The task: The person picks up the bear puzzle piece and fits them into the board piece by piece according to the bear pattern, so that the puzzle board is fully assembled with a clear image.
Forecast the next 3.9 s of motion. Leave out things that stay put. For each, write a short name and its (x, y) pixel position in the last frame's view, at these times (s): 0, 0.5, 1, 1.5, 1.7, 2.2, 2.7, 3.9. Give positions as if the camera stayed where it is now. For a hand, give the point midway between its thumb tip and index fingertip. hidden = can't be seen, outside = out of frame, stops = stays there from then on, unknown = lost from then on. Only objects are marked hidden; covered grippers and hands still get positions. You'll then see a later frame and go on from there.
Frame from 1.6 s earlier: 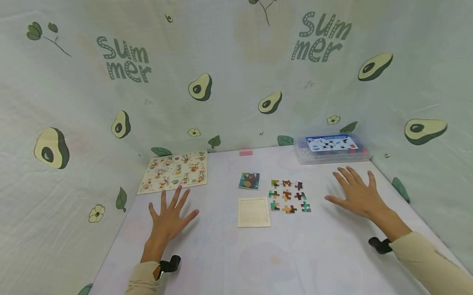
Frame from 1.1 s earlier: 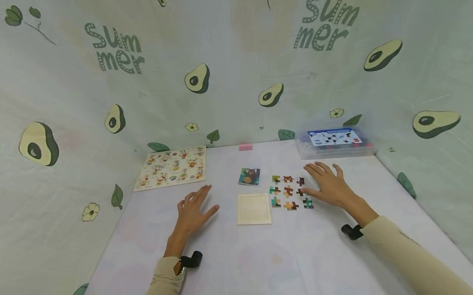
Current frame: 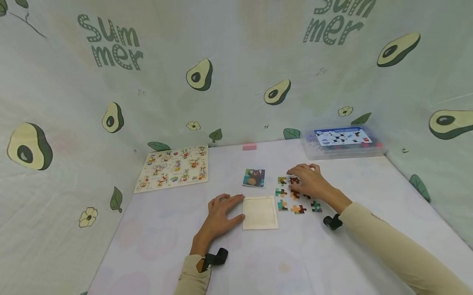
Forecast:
green corner puzzle piece: (282, 180) (282, 180) (280, 179) (280, 180) (280, 180) (275, 178) (268, 185) (253, 201)
right hand: (291, 181) (286, 181) (284, 181) (284, 182) (283, 182) (278, 182) (271, 188) (257, 203)

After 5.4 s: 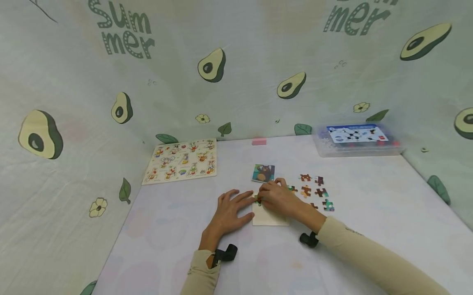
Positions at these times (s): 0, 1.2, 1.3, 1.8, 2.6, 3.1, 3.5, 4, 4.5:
bear face puzzle piece: hidden hidden hidden (305, 177) (305, 177) (306, 176) (302, 176) (291, 183) (282, 190)
right hand: (262, 203) (296, 183) (298, 182) (306, 179) (309, 178) (311, 179) (306, 180) (295, 187) (285, 193)

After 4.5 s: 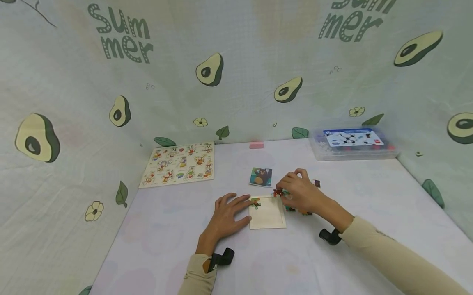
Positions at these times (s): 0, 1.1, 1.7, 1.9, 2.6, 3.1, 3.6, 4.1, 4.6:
bear face puzzle piece: (279, 193) (267, 199) stops
right hand: (281, 196) (269, 202) (267, 205) (267, 205) (264, 206) (277, 200) (301, 192) (320, 185) (323, 184)

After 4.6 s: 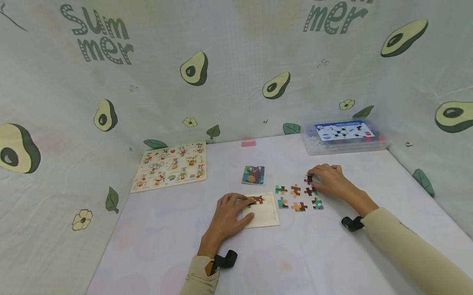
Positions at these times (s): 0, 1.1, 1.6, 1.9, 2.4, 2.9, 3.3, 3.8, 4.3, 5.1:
dark purple corner puzzle piece: (309, 179) (304, 177) (294, 181) (289, 184) (282, 189) (274, 194) (270, 196) (268, 198) stops
left hand: (255, 209) (255, 209) (255, 209) (255, 209) (255, 208) (255, 209) (254, 209) (254, 209) (254, 208) (266, 206)
right hand: (314, 180) (309, 179) (298, 184) (293, 187) (286, 192) (277, 196) (273, 199) (270, 200) (269, 202) (286, 190)

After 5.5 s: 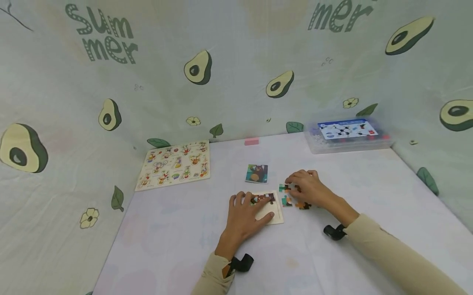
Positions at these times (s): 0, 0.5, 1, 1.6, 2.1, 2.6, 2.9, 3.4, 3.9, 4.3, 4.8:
teal and brown edge puzzle piece: (285, 188) (284, 188) (283, 185) (274, 190) (268, 195) (262, 197) (263, 197) (260, 201) (256, 203) (254, 205) (254, 206)
left hand: (271, 207) (261, 207) (253, 209) stops
right hand: (290, 189) (286, 191) (286, 188) (277, 193) (272, 197) (267, 201) (267, 200) (263, 203) (260, 206) (257, 207) (256, 208)

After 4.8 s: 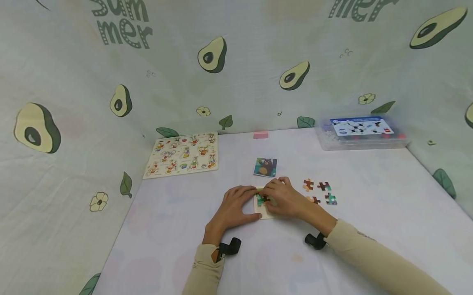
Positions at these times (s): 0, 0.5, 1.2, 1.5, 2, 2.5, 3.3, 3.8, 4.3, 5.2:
orange and brown center puzzle piece: (308, 184) (308, 184) (308, 184) (308, 184) (308, 184) (309, 185) (307, 184) (299, 186) (289, 192) (277, 197)
right hand: (265, 202) (264, 204) (275, 199) (293, 190) (311, 185) (313, 187) (311, 186) (303, 189) (294, 193) (278, 198)

